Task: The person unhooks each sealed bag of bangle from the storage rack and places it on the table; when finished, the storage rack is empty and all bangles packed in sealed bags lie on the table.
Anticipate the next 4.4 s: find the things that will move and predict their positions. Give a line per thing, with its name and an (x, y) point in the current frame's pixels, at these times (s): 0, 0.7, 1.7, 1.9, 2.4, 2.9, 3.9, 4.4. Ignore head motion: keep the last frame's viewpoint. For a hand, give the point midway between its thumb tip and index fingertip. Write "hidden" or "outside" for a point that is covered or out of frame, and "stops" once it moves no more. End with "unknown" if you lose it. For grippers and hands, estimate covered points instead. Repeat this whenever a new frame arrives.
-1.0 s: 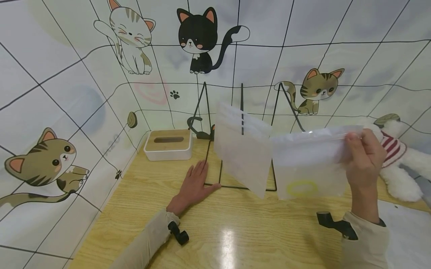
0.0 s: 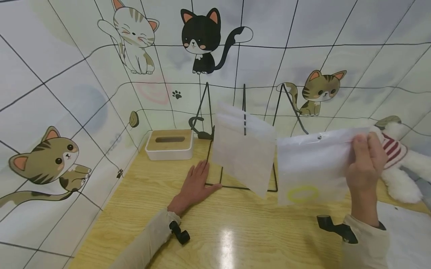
sealed bag with yellow bangle: (318, 167) (317, 180) (324, 188) (324, 189) (325, 191) (326, 192) (329, 199) (326, 206)
right hand: (363, 145) (358, 156) (362, 162) (362, 163) (362, 165) (363, 165) (355, 168) (351, 173)

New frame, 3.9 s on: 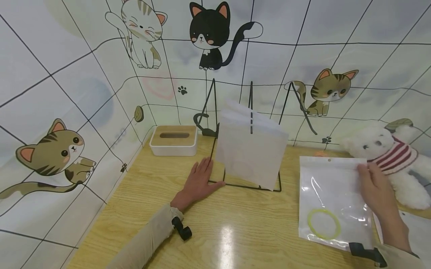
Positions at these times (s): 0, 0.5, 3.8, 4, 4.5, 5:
sealed bag with yellow bangle: (335, 202) (331, 209) (336, 216) (336, 217) (334, 216) (327, 210)
right hand: (363, 171) (359, 176) (362, 197) (362, 195) (361, 186) (345, 175)

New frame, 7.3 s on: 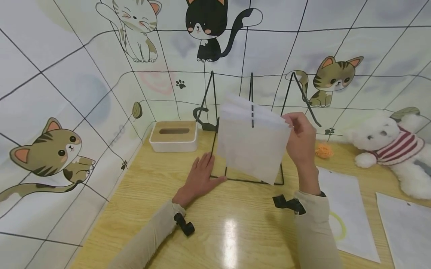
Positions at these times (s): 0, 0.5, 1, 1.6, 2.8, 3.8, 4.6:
right hand: (288, 119) (291, 122) (294, 130) (286, 127) (282, 133) stops

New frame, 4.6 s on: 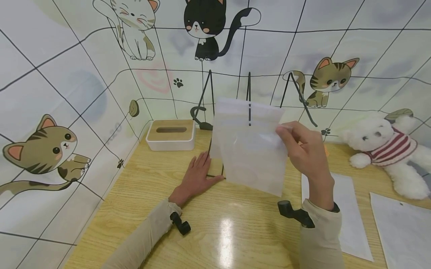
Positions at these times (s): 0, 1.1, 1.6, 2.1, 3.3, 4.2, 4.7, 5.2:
sealed bag with gray bangle: (253, 155) (246, 159) (238, 167) (243, 192) (253, 220) (249, 230) (245, 235) (245, 235)
right hand: (281, 133) (272, 136) (263, 146) (268, 166) (272, 186) (272, 197) (270, 202) (266, 203)

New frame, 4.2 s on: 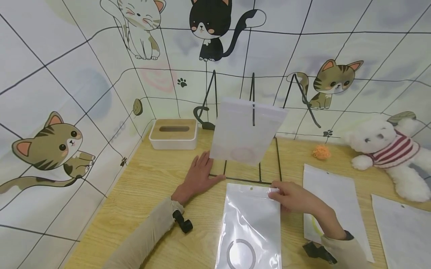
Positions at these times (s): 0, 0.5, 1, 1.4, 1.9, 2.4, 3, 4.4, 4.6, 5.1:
right hand: (274, 197) (273, 202) (268, 203) (268, 202) (268, 202) (270, 186) (275, 170) unknown

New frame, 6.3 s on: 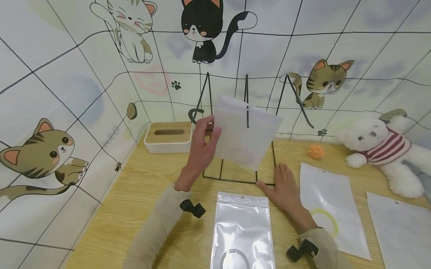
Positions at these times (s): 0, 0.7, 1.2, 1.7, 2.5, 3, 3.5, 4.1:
sealed bag with pink bangle: (245, 137) (242, 137) (242, 142) (243, 144) (244, 148) (244, 152) (243, 154) (244, 156)
left hand: (221, 122) (223, 129) (223, 129) (229, 131) (225, 136) stops

